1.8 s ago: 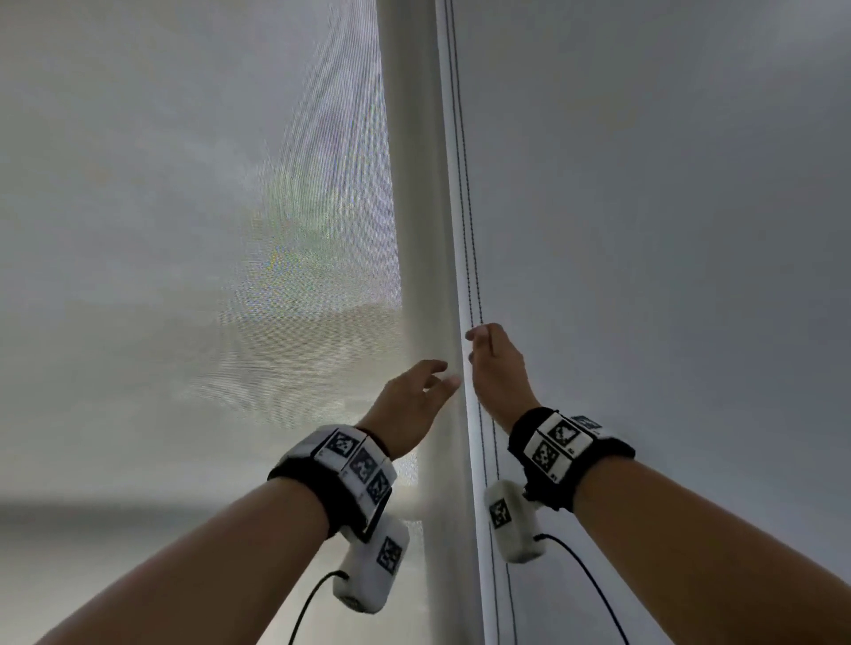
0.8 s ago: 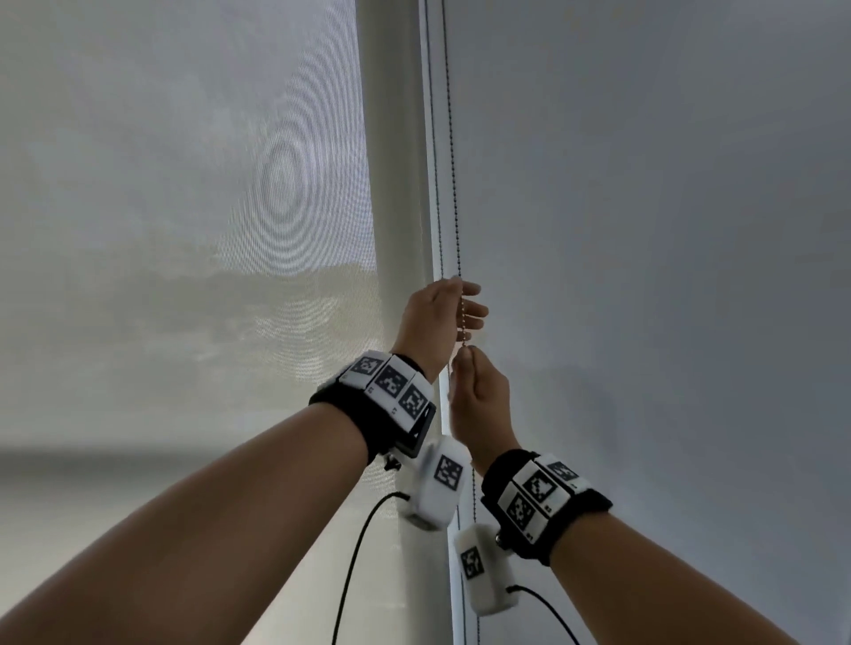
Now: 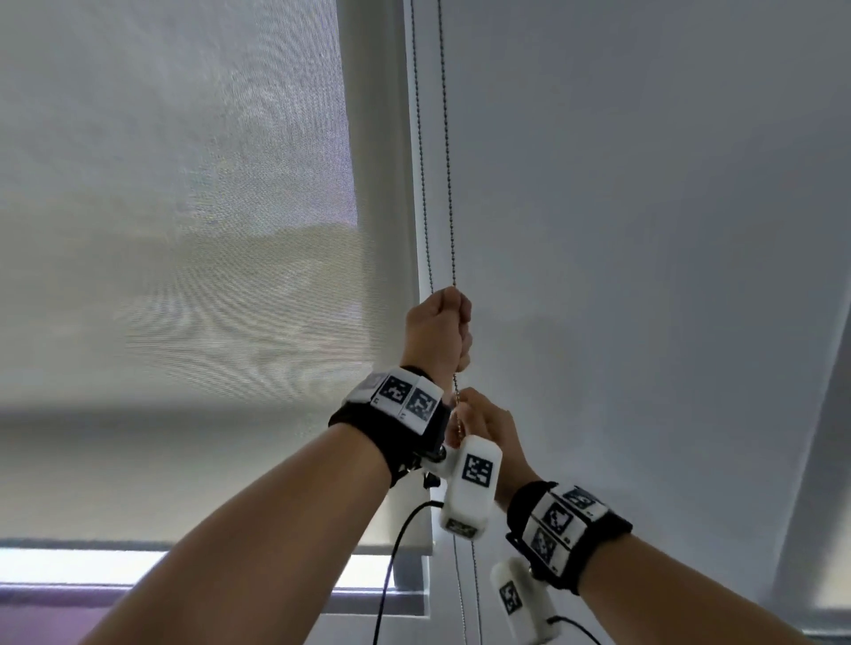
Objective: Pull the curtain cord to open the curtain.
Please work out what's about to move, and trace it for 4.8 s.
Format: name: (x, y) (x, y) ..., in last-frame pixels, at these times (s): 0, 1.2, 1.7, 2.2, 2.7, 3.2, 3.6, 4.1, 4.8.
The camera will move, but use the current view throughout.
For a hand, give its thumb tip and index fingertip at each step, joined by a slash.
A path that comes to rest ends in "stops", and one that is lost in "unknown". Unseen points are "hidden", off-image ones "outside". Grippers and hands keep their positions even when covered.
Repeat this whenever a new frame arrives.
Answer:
metal bead chain curtain cord: (455, 282) (448, 296) (450, 360) (434, 291) (445, 332) (456, 279) (458, 336) (444, 261) (453, 333)
beige roller blind: (213, 273) (190, 220) (205, 203) (198, 183) (191, 157) (188, 131) (196, 108) (197, 92) (186, 56)
left hand: (452, 323)/(467, 318) (422, 308)/(455, 317) (449, 266)/(464, 295) (441, 315)/(448, 330) (458, 384)/(461, 392) (420, 297)/(443, 301) (448, 241)/(477, 251) (444, 314)/(455, 296) (448, 402)/(463, 388)
right hand: (459, 403)/(449, 422) (448, 304)/(434, 341) (446, 374)/(457, 409) (461, 230)/(435, 241) (437, 215)/(434, 243) (456, 291)/(451, 325) (461, 366)/(469, 398) (479, 306)/(458, 317) (439, 210)/(435, 246)

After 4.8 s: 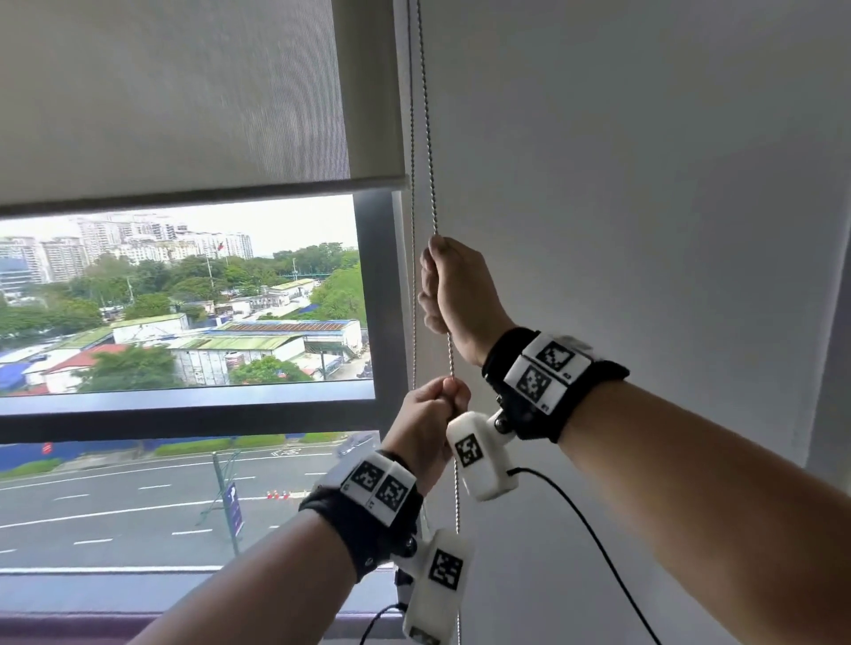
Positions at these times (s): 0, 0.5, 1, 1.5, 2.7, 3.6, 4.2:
metal bead chain curtain cord: (451, 354) (457, 305) (470, 367) (450, 327) (459, 330) (445, 335) (442, 356)
beige roller blind: (199, 101) (199, 74) (191, 30) hidden hidden hidden hidden
left hand: (448, 420)/(462, 406) (419, 307)/(456, 314) (456, 272)/(480, 291) (450, 342)/(459, 365) (423, 271)/(465, 281) (441, 384)/(453, 380) (444, 412)/(461, 432)
right hand: (435, 240)/(432, 273) (459, 318)/(457, 352) (473, 399)/(481, 433) (478, 340)/(453, 348) (459, 343)/(460, 376) (474, 307)/(448, 317) (442, 264)/(436, 286)

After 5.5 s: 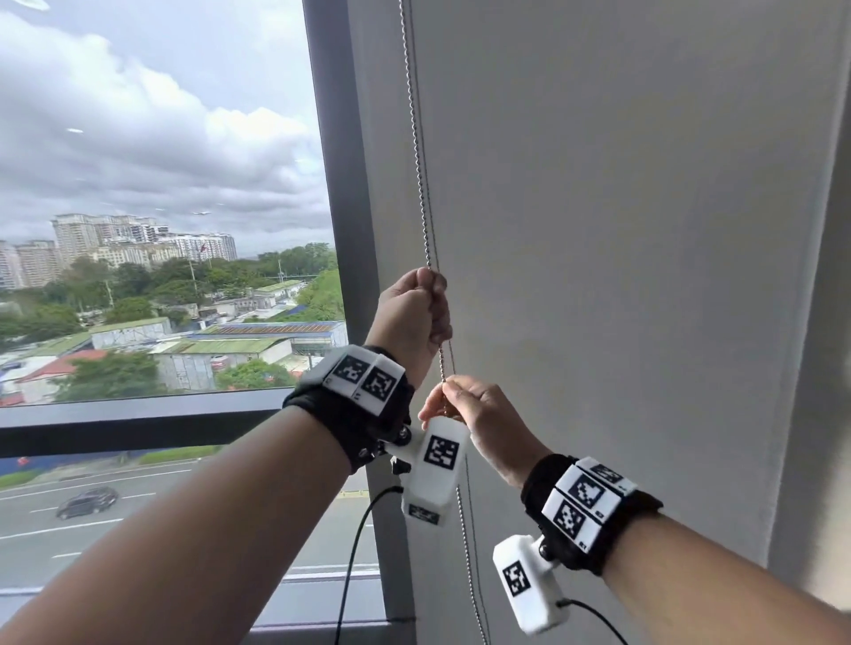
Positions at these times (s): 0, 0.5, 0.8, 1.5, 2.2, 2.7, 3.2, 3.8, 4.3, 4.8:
metal bead chain curtain cord: (441, 359) (424, 327) (418, 343) (431, 333) (439, 370) (425, 334) (424, 363) (430, 288) (450, 282) (447, 294)
left hand: (425, 303)/(438, 296) (416, 389)/(429, 372) (415, 388)/(425, 388) (396, 307)/(435, 316) (432, 269)/(443, 303) (427, 352)/(436, 382) (425, 386)/(462, 407) (403, 264)/(436, 276) (410, 256)/(418, 262) (428, 288)/(430, 290)
right hand: (446, 385)/(433, 414) (434, 250)/(406, 264) (413, 258)/(388, 277) (433, 351)/(432, 381) (445, 384)/(433, 412) (437, 263)/(411, 275) (412, 253)/(418, 286) (427, 281)/(410, 304) (446, 297)/(433, 305) (443, 315)/(433, 308)

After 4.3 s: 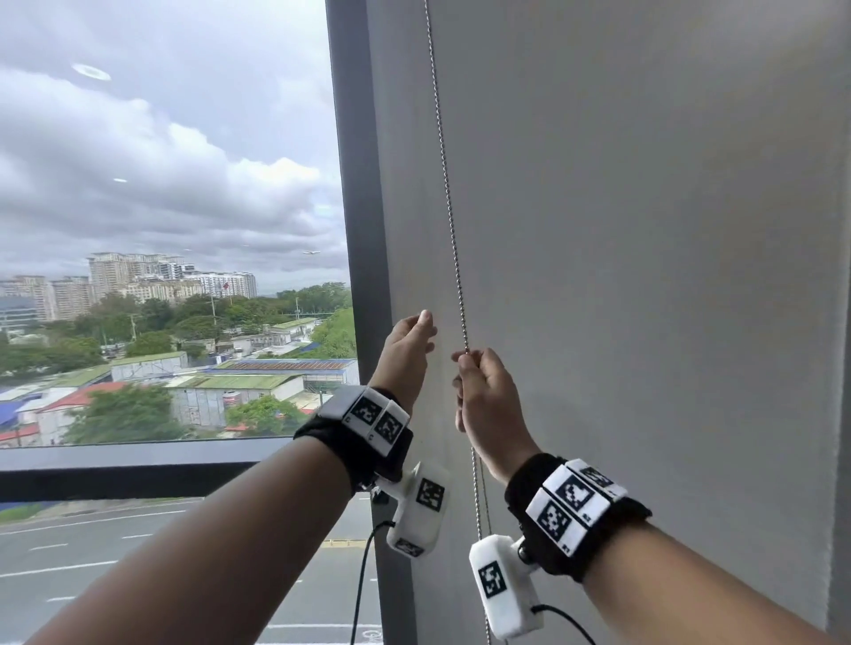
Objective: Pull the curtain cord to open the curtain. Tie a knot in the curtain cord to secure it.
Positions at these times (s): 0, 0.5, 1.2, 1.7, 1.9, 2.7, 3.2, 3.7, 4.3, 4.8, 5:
metal bead chain curtain cord: (465, 339) (462, 347) (417, 352) (380, 354) (391, 353) (431, 310) (445, 302) (448, 316) (456, 313) (469, 311) (471, 313)
left hand: (426, 311)/(433, 316) (443, 342)/(444, 343) (417, 364)/(433, 374) (381, 372)/(395, 387) (393, 377)/(408, 393) (436, 343)/(395, 322) (431, 330)/(430, 344) (458, 347)/(475, 350) (423, 313)/(434, 302) (400, 421)/(382, 446) (416, 399)/(411, 424)
right hand: (461, 354)/(448, 361) (457, 370)/(447, 361) (419, 395)/(415, 428) (431, 379)/(453, 387) (437, 330)/(436, 342) (426, 309)/(425, 313) (447, 311)/(442, 318) (450, 305)/(439, 313) (454, 309)/(438, 318) (446, 335)/(450, 328) (459, 329)/(452, 324)

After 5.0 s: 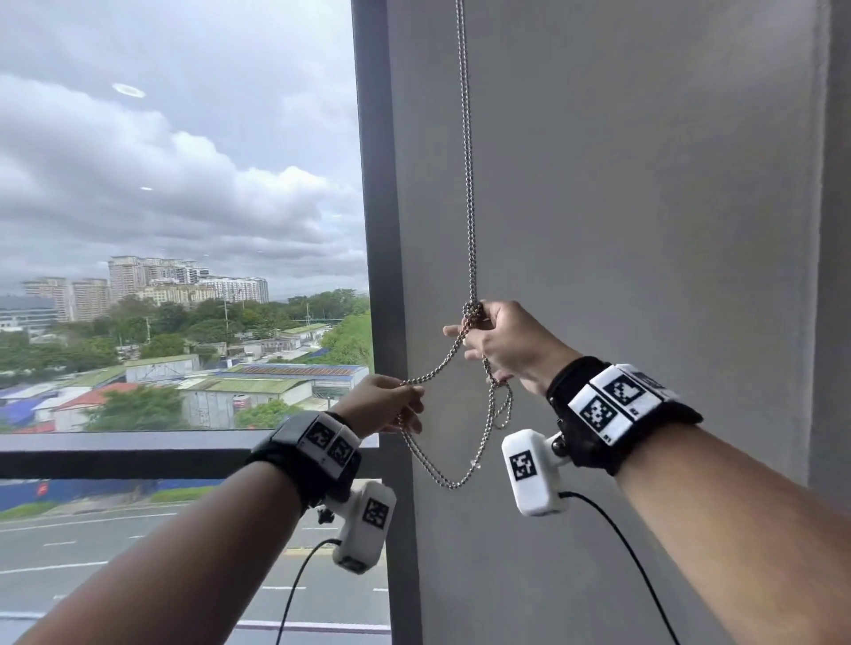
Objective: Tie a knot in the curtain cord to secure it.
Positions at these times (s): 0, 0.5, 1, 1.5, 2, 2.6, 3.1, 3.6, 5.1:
metal bead chain curtain cord: (472, 319) (464, 324) (458, 334) (453, 356) (439, 359) (445, 368) (463, 361) (459, 362) (458, 335)
left hand: (425, 391)/(420, 412) (465, 417)/(458, 430) (468, 367)/(467, 367) (442, 400)/(460, 409) (442, 381)/(458, 388) (451, 405)/(465, 417) (438, 492)/(443, 507) (444, 308)/(460, 319) (470, 315)/(471, 297)
right hand: (462, 332)/(456, 328) (459, 337)/(447, 328) (459, 346)/(450, 352) (462, 331)/(448, 319) (439, 346)/(437, 337) (425, 325)/(441, 322) (447, 313)/(448, 320) (452, 317)/(451, 322) (460, 300)/(463, 303)

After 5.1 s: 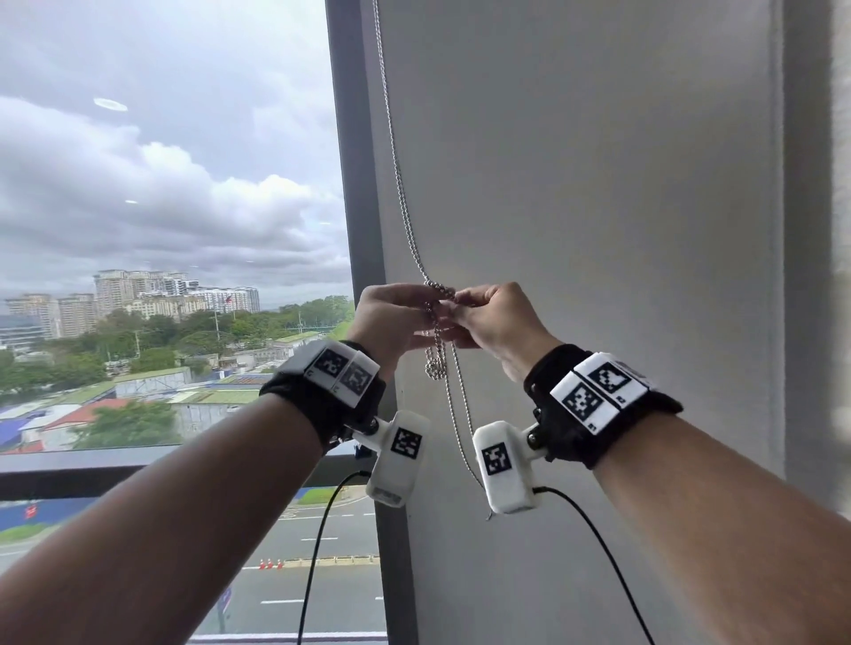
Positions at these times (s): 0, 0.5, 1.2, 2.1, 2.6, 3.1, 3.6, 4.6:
metal bead chain curtain cord: (437, 339) (437, 326) (450, 345) (440, 380) (437, 395) (429, 400) (462, 391) (426, 375)
left hand: (448, 320)/(449, 302) (442, 329)/(412, 315) (394, 401)/(370, 416) (425, 389)/(435, 402) (426, 394)/(433, 402) (422, 417)/(432, 429) (391, 427)/(396, 441) (438, 327)/(444, 339)
right hand: (439, 306)/(442, 308) (443, 315)/(432, 317) (465, 331)/(460, 344) (426, 339)/(421, 351) (421, 359)/(418, 368) (421, 374)/(418, 381) (455, 371)/(454, 378) (448, 357)/(446, 381)

